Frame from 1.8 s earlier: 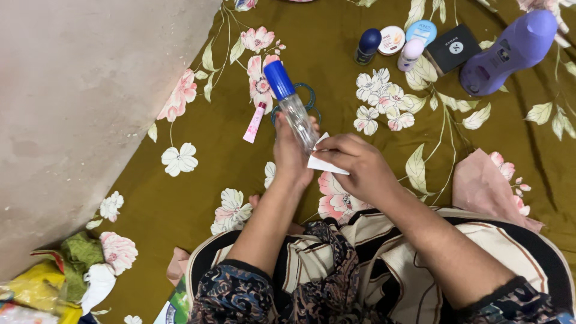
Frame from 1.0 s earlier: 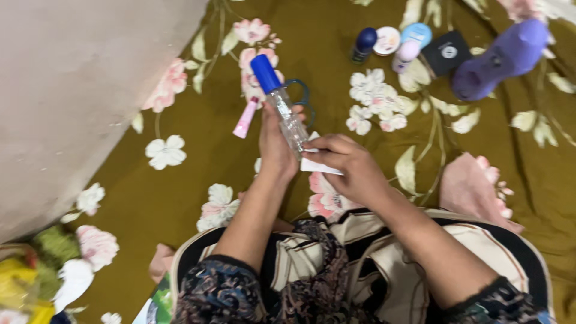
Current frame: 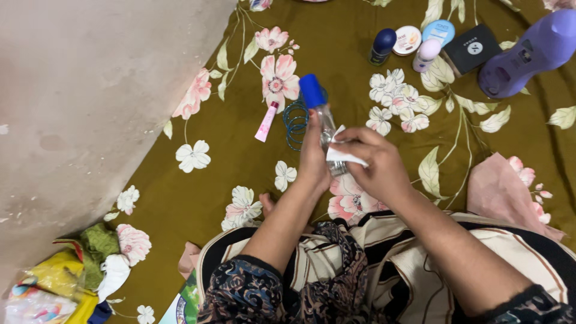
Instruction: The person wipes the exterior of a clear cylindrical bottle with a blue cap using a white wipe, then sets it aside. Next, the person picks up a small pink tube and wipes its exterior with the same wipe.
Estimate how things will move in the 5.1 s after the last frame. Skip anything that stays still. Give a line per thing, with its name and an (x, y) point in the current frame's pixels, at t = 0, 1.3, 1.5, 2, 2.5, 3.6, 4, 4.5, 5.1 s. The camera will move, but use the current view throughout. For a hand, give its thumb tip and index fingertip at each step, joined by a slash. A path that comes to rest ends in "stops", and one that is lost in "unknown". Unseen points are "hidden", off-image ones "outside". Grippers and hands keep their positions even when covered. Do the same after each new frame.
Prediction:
clear bottle with blue cap: (324, 123) (315, 114) (332, 115) (354, 119) (332, 119) (363, 136) (356, 140) (346, 143) (354, 128)
white folded wipe: (342, 153) (335, 166) (339, 159) (349, 145) (346, 166) (374, 135) (378, 134) (373, 138) (386, 132)
left hand: (309, 118)/(328, 110) (279, 112)/(305, 100) (298, 110)/(333, 106) (315, 118)/(343, 112) (297, 109)/(312, 100) (345, 154)/(334, 129) (347, 158)/(338, 133) (347, 160)/(340, 138) (332, 126)/(322, 108)
right hand: (351, 159)/(331, 145) (342, 179)/(324, 161) (344, 168)/(329, 150) (352, 156)/(339, 134) (350, 175)/(334, 159) (371, 139)/(369, 126) (373, 140)/(372, 124) (370, 140)/(368, 129) (384, 128)/(384, 118)

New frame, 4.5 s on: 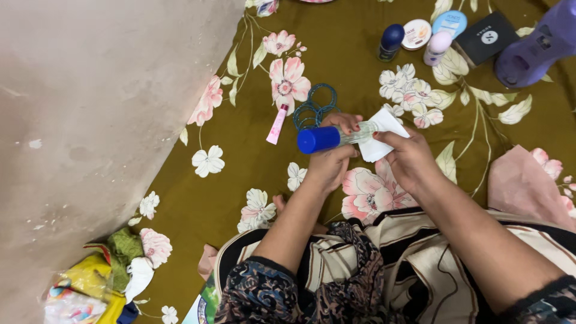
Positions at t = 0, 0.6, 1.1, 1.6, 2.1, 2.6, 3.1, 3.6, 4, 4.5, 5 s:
clear bottle with blue cap: (342, 136) (351, 120) (387, 18) (396, 5) (396, 9) (399, 4) (393, 23) stops
white folded wipe: (382, 133) (394, 126) (402, 121) (408, 118) (408, 119) (409, 117) (407, 117) (427, 109) (415, 114) (437, 107) (402, 127)
small pink tube: (277, 125) (277, 125) (277, 125) (277, 125) (277, 125) (277, 125) (277, 125) (277, 125) (286, 112) (406, 122) (388, 105)
left hand: (355, 156)/(347, 134) (339, 123)/(327, 106) (358, 37)/(344, 19) (370, 33)/(358, 15) (368, 38)/(354, 22) (368, 44)/(350, 26) (360, 57)/(341, 38) (286, 112)/(273, 100) (290, 110)/(278, 106) (385, 116)/(397, 114) (370, 108)/(374, 98)
right hand: (379, 135)/(376, 124) (392, 121)/(391, 112) (401, 115)/(400, 107) (406, 112)/(406, 103) (408, 113)/(406, 104) (406, 111)/(405, 102) (405, 111)/(406, 101) (424, 101)/(415, 99) (418, 109)/(412, 95) (437, 110)/(439, 90) (399, 127)/(393, 111)

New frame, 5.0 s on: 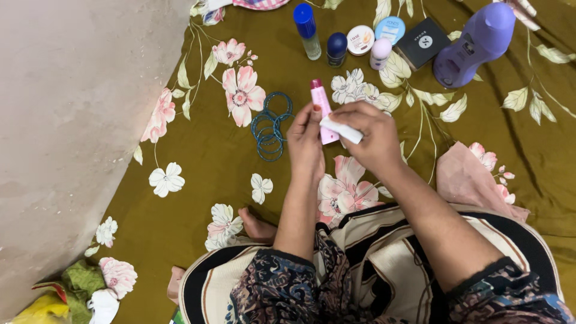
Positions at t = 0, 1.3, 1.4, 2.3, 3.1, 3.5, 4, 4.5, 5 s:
white folded wipe: (341, 130) (349, 127) (342, 134) (362, 117) (352, 126) (349, 129) (335, 141) (351, 122) (349, 129)
small pink tube: (323, 111) (336, 109) (328, 105) (345, 111) (340, 111) (339, 113) (325, 111) (330, 117) (323, 114)
left hand: (315, 113)/(319, 103) (330, 116)/(328, 95) (324, 113)/(321, 92) (337, 115)/(339, 99) (333, 110)/(343, 87) (331, 110)/(345, 88) (312, 107)/(333, 91) (317, 109)/(339, 98) (313, 111)/(325, 99)
right hand: (339, 130)/(331, 116) (343, 123)/(338, 111) (334, 133)/(330, 122) (355, 113)/(351, 103) (348, 123)/(342, 110) (340, 123)/(340, 110) (329, 138)/(326, 125) (343, 121)/(339, 114) (331, 132)/(333, 123)

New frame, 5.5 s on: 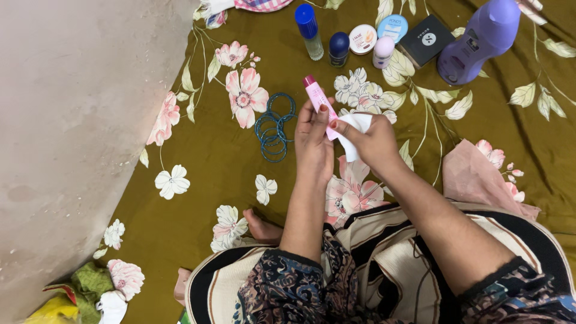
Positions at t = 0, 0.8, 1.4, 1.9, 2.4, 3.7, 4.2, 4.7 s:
white folded wipe: (354, 131) (358, 121) (352, 127) (354, 133) (355, 125) (353, 125) (342, 127) (351, 125)
left hand: (322, 109)/(320, 95) (333, 111)/(323, 104) (323, 108)/(314, 104) (327, 109)/(318, 104) (328, 109)/(327, 109) (333, 112)/(326, 98) (307, 107)/(308, 98) (324, 109)/(324, 102)
right hand: (336, 124)/(337, 129) (346, 121)/(347, 108) (341, 122)/(340, 115) (342, 125)/(342, 122) (346, 118)/(344, 108) (343, 119)/(341, 116) (332, 131)/(335, 125) (338, 122)/(342, 118)

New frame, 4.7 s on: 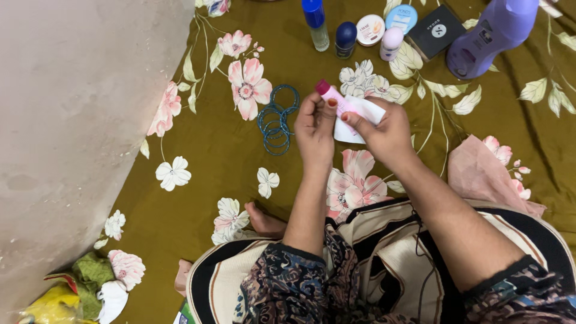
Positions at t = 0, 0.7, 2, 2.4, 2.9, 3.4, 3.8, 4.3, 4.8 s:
white folded wipe: (358, 119) (358, 123) (358, 126) (359, 124) (372, 111) (384, 86) (386, 85) (391, 82) (384, 80)
small pink tube: (338, 103) (335, 102) (335, 86) (338, 85) (323, 89) (368, 107) (364, 102) (370, 96) (360, 98)
left hand: (331, 102)/(331, 95) (334, 102)/(336, 103) (332, 103)/(342, 104) (341, 107)/(341, 96) (327, 104)/(337, 102) (357, 115)/(367, 125) (360, 112)/(358, 116) (346, 107)/(359, 116) (355, 112)/(347, 106)
right hand: (345, 116)/(349, 111) (343, 118)/(342, 110) (343, 117)/(342, 116) (346, 114)/(344, 107) (363, 101)/(364, 100) (394, 79)/(373, 74) (392, 79)/(377, 73) (393, 83)/(380, 68) (382, 87)/(376, 71)

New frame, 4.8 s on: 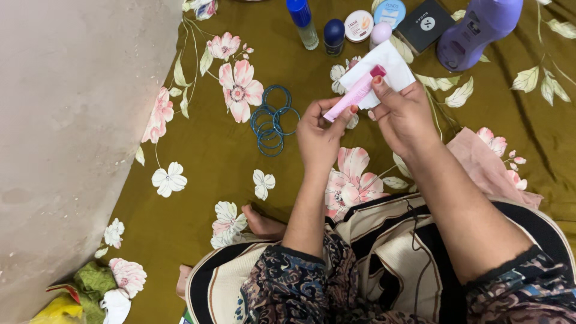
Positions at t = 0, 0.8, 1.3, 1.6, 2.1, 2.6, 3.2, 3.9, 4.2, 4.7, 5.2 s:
white folded wipe: (378, 74) (377, 86) (383, 88) (374, 94) (385, 90) (374, 93) (360, 110) (373, 93) (383, 90) (382, 97) (380, 97)
small pink tube: (355, 94) (358, 90) (361, 88) (357, 87) (367, 84) (354, 84) (331, 98) (356, 101) (366, 94) (364, 90) (363, 87)
left hand: (350, 108)/(342, 103) (352, 110)/(343, 107) (351, 113)/(344, 113) (348, 111)/(342, 116) (364, 120)/(352, 131) (353, 114)/(343, 121) (329, 105)/(341, 95) (352, 113)/(346, 102) (358, 122)/(355, 115) (359, 120)/(352, 123) (363, 121)/(352, 128)
right hand: (376, 81)/(368, 65) (368, 86)/(365, 76) (371, 82)/(372, 74) (358, 96)/(356, 85) (368, 86)/(366, 84) (354, 99)/(351, 96) (343, 106)/(335, 106) (359, 94)/(353, 90) (370, 84)/(364, 83) (368, 84)/(361, 88) (363, 88)/(357, 97)

